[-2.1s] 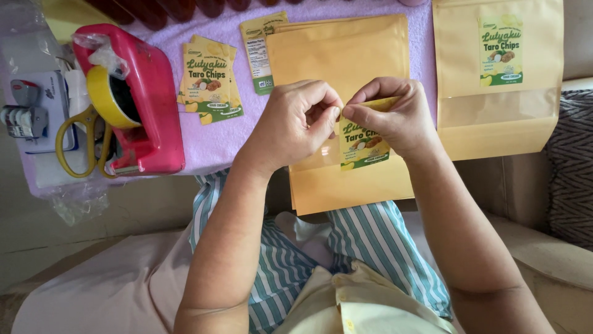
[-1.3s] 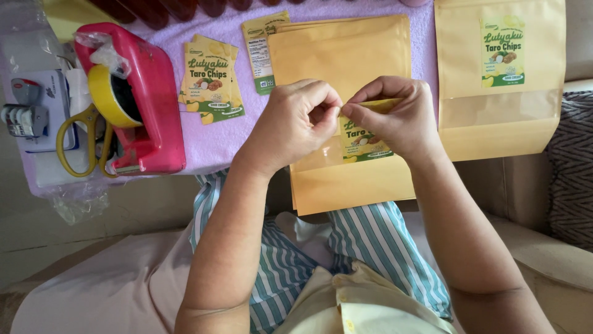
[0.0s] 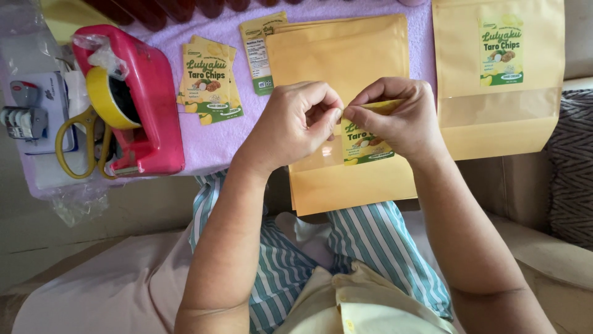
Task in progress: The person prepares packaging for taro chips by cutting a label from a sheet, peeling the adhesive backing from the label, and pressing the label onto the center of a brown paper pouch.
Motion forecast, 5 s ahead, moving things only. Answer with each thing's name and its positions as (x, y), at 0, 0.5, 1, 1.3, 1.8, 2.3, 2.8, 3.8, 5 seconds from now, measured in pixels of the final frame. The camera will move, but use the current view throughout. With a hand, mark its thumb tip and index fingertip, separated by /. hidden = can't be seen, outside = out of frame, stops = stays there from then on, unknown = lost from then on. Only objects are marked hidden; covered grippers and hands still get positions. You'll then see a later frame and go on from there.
Taro Chips front label sticker: (368, 134) (367, 133) (365, 134) (365, 136) (366, 135) (349, 97) (349, 89) (360, 66) (354, 95)
yellow label backing paper: hidden hidden hidden hidden hidden (331, 66) (332, 62) (332, 53) hidden
left hand: (334, 110)/(335, 117) (333, 108)/(332, 112) (332, 110)/(330, 116) (336, 112)/(334, 120) (336, 116)/(334, 121) (335, 98)/(330, 103) (330, 95)/(330, 98) (326, 79)/(335, 64) (345, 90)/(339, 99)
right hand: (344, 113)/(353, 104) (343, 111)/(352, 104) (342, 115)/(350, 108) (344, 117)/(353, 108) (341, 120)/(351, 108) (356, 99)/(368, 65) (355, 93)/(355, 82) (365, 90)/(359, 70) (360, 81)/(367, 90)

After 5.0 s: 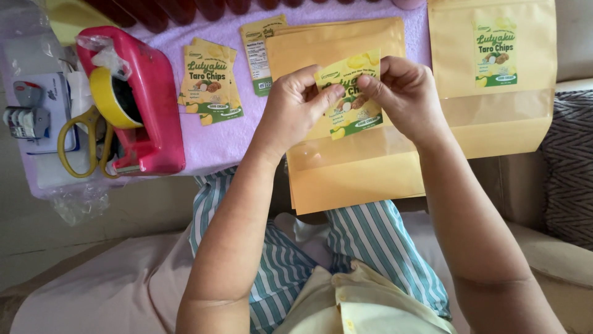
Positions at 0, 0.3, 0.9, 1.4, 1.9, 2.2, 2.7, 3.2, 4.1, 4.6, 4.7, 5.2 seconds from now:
Taro Chips front label sticker: (351, 95) (347, 88) (341, 88) stops
left hand: (342, 90)/(337, 99) (336, 83)/(324, 96) (325, 101)/(326, 92) (328, 107)/(327, 95) (327, 107)/(326, 97) (326, 107)/(326, 96) (326, 108)/(325, 96) (326, 106)/(326, 95) (323, 108)/(336, 86) (333, 111)/(336, 69) (333, 110)/(333, 65) (329, 105)/(315, 62)
right hand: (357, 81)/(364, 90) (355, 75)/(354, 87) (352, 101)/(359, 83) (352, 103)/(355, 86) (352, 104)/(354, 86) (352, 105)/(355, 86) (351, 104)/(355, 85) (352, 104)/(354, 84) (355, 104)/(353, 87) (359, 103)/(343, 72) (350, 102)/(341, 66) (357, 97)/(357, 57)

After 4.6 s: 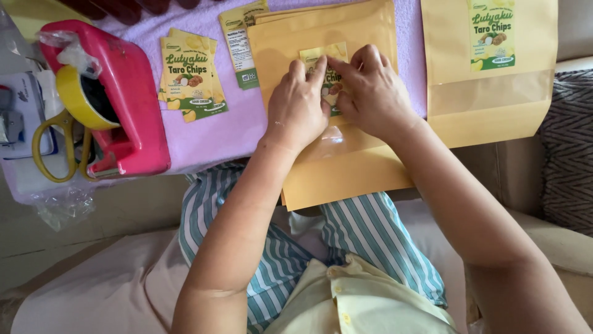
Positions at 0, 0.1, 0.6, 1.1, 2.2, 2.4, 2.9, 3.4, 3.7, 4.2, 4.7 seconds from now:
Taro Chips front label sticker: (327, 81) (327, 80) (326, 80) (327, 78) (318, 80) (316, 82) (306, 90) (307, 95) (311, 98) (327, 84) (330, 83)
yellow label backing paper: hidden hidden hidden hidden (353, 170) (342, 141) outside (40, 23) hidden hidden hidden
left hand: (321, 101)/(323, 56) (322, 99)/(319, 52) (317, 95)/(301, 49) (301, 120)/(311, 118) (330, 168)/(321, 167) (314, 128)/(319, 127) outside (27, 50)/(49, 39) (4, 69)/outside (276, 119)/(260, 103) (270, 106)/(267, 100)
right hand: (347, 92)/(329, 59) (339, 91)/(327, 53) (346, 86)/(345, 43) (320, 50)/(309, 47) (305, 73)/(307, 51) (300, 97)/(306, 58) (294, 114)/(291, 58) (293, 112)/(290, 57) (290, 129)/(291, 53) (339, 154)/(343, 108) (331, 152)/(341, 111)

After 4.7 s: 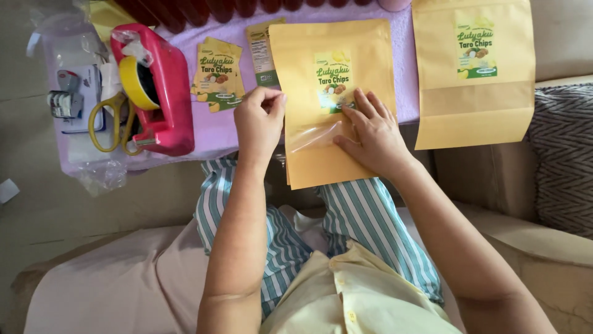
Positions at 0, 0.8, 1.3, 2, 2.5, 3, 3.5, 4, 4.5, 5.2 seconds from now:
brown paper pouch with window: (336, 102) (378, 76) (403, 84) (351, 103) (342, 99) stops
nutrition facts label sticker: (262, 56) (262, 56) (262, 56) (254, 35) (339, 78) (327, 70) (327, 72) (329, 91) (350, 107) (351, 109)
left hand: (283, 98)/(281, 93) (289, 71)/(295, 70) (272, 67)/(248, 59) (255, 56)/(253, 63) (332, 100)/(320, 110) (313, 90)/(313, 101) (314, 91)/(314, 98) (302, 81)/(306, 84) (331, 98)/(330, 100) (332, 99)/(332, 102)
right hand: (334, 142)/(344, 107) (435, 113)/(412, 81) (468, 82)/(500, 91) (391, 95)/(401, 67) (356, 80)/(355, 64) (372, 81)/(361, 74) (359, 105)/(359, 92) (349, 109)/(354, 92) (340, 90)/(350, 81) (339, 91)/(350, 85)

